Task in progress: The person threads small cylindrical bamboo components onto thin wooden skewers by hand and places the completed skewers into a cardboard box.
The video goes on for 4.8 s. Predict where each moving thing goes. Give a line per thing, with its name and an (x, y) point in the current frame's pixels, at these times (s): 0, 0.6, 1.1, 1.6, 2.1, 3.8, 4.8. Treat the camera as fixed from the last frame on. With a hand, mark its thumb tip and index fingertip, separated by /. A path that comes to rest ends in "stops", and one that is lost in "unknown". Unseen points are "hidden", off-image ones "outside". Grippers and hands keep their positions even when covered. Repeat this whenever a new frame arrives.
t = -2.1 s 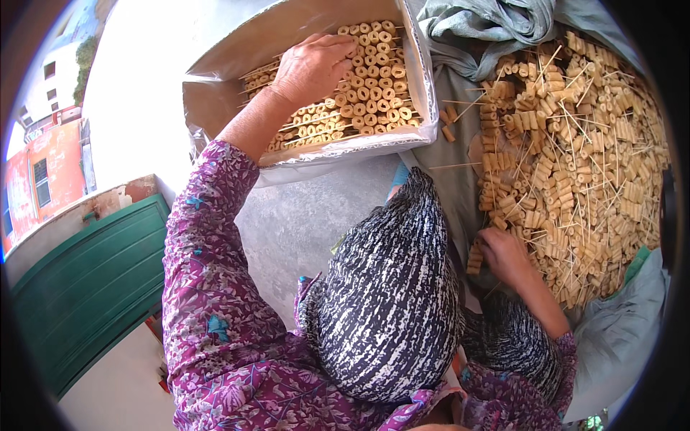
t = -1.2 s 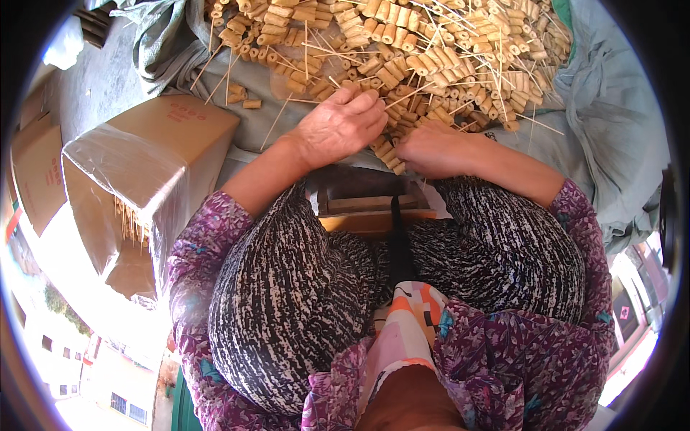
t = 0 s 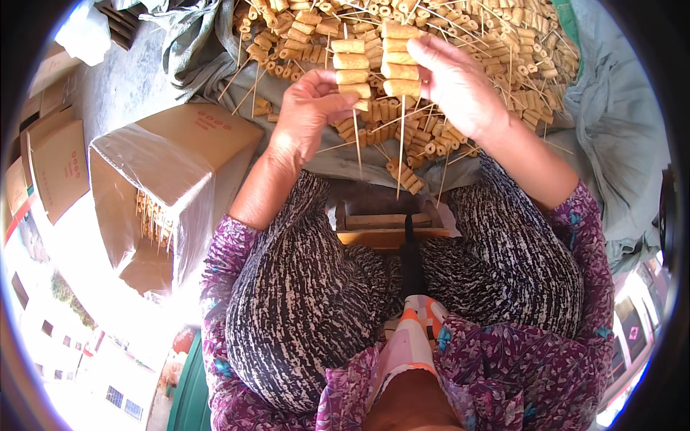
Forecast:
bundle of skewers with tan tubes: (351, 75) (378, 105) (336, 94) (361, 106) (352, 105) (359, 85) (348, 92)
left hand: (349, 92)/(343, 77) (385, 108)/(378, 84) (320, 79)/(343, 70) (335, 82)/(366, 80) (334, 86)/(363, 81) (330, 73)/(345, 59) (330, 77)/(359, 66)
right hand: (411, 41)/(393, 46) (379, 93)/(373, 89) (471, 104)/(468, 93) (388, 116)/(371, 107) (424, 85)/(409, 80) (372, 113)/(379, 115) (410, 75)/(412, 63)

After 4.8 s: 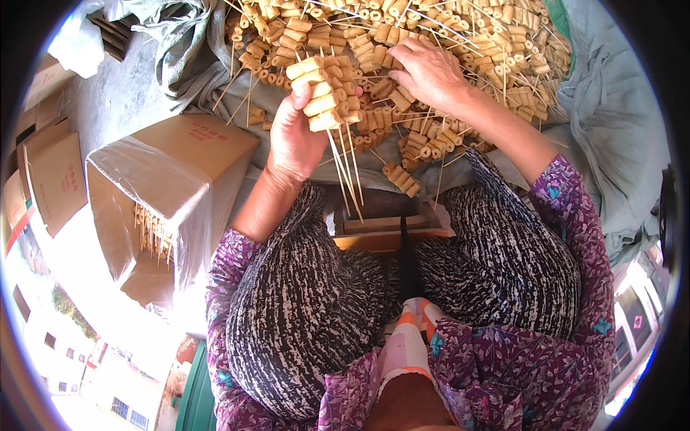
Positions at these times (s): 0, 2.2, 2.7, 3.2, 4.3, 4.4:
bundle of skewers with tan tubes: (325, 93) (235, 89) (259, 82) (264, 85) (59, 122) (51, 207)
left hand: (305, 80)/(336, 66) (185, 123)/(204, 76) (177, 119)/(222, 58) (196, 108)/(238, 60) (266, 188)/(285, 117) (284, 216)/(290, 164)
right hand: (391, 71)/(393, 58) (209, 132)/(220, 60) (289, 86)/(246, 46) (254, 96)/(281, 27) (67, 164)/(50, 86) (86, 247)/(48, 209)

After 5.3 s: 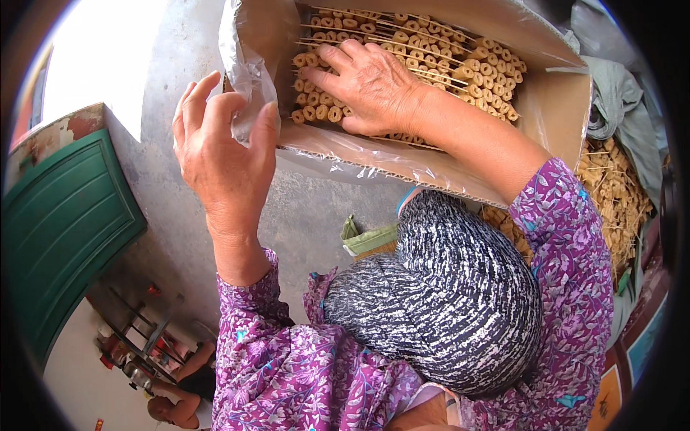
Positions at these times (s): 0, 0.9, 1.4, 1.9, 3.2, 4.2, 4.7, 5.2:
bundle of skewers with tan tubes: (317, 88) (317, 93) (307, 88) (343, 89) stops
left hand: (262, 104)/(241, 96) (256, 123)/(253, 112) (249, 130)/(249, 119) (399, 192)/(401, 187) (498, 182)/(495, 178) (484, 156)/(492, 159) (482, 168)/(481, 165) (483, 172)/(482, 158)
right hand: (348, 105)/(315, 72) (335, 110)/(305, 74) (329, 105)/(308, 71) unknown

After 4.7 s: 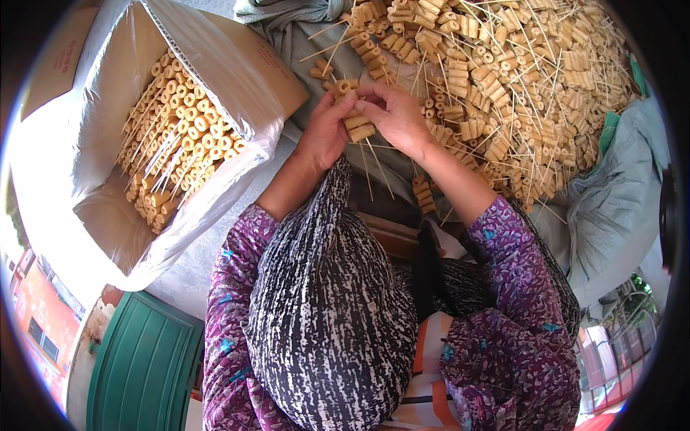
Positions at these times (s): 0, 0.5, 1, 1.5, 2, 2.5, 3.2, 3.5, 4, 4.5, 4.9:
bundle of skewers with tan tubes: (351, 110) (347, 108) (338, 104) (342, 92) (332, 102) (335, 103) (340, 104) (344, 108) (349, 94) (329, 81) (338, 89)
left hand: (349, 92)/(355, 86) (353, 95)/(347, 79) (339, 92)/(341, 79) (326, 84)/(340, 73) (329, 86)/(339, 80) (324, 87)/(344, 82) (318, 82)/(349, 82) (316, 76)/(355, 76) (343, 83)/(367, 73) (326, 93)/(337, 67) (329, 99)/(343, 74)
right hand: (358, 104)/(359, 95) (356, 89)/(359, 85) (365, 58)/(379, 52) (355, 95)/(354, 86) (348, 102)/(350, 103) (374, 68)/(370, 52) (406, 109)/(386, 96) (353, 95)/(333, 96) (397, 69)/(390, 57) (319, 113)/(360, 60) (327, 117)/(361, 66)

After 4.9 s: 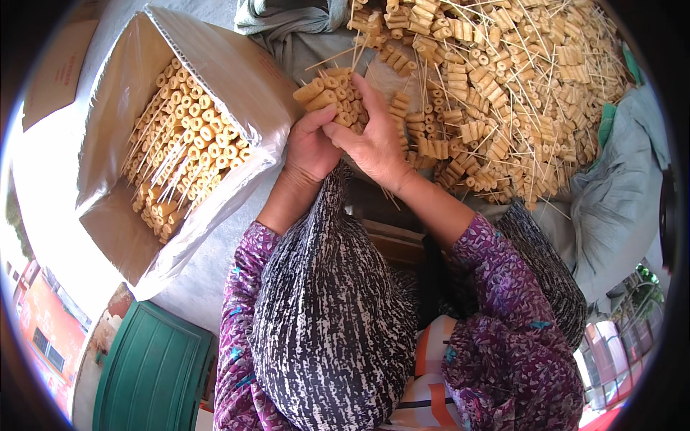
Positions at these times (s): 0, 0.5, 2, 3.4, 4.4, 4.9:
bundle of skewers with tan tubes: (334, 99) (378, 105) (90, 218) (119, 205) (126, 192) (132, 186)
left hand: (326, 109)/(339, 84) (334, 127)/(341, 91) (130, 253)/(122, 239) (131, 209)/(120, 192) (135, 173)/(121, 154) (138, 169)/(127, 162)
right hand: (325, 128)/(356, 75) (390, 113)/(374, 76) (115, 178)/(78, 183) (148, 182)/(119, 176) outside (383, 45)/(378, 35)

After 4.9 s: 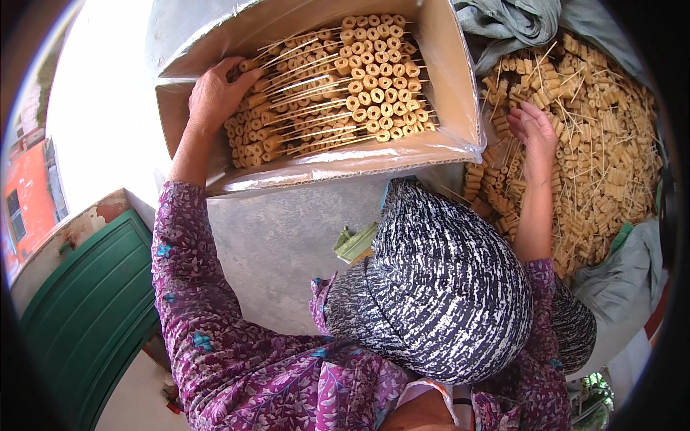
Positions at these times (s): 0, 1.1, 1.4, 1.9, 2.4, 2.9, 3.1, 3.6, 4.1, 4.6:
single skewer with tan tubes: hidden hidden (500, 87) (512, 120) (251, 35) (242, 49) (238, 45) (235, 51) (238, 53) (232, 60)
left hand: (257, 73)/(238, 61) (234, 99)/(230, 66) (237, 113)/(229, 67) (248, 110)/(232, 65) (260, 110)/(238, 67) (256, 114)/(227, 67) (256, 112)/(227, 63) (261, 110)/(232, 63) (265, 111)/(236, 65) (268, 112)/(239, 67)
right hand: (525, 112)/(521, 101) (546, 126)/(542, 115) (495, 97)/(487, 101) (522, 118)/(516, 118) (362, 33)/(365, 32) (313, 27)/(306, 27) (312, 24)/(306, 23) (292, 38)/(285, 36) (284, 42)/(275, 42) (282, 60)/(279, 51)

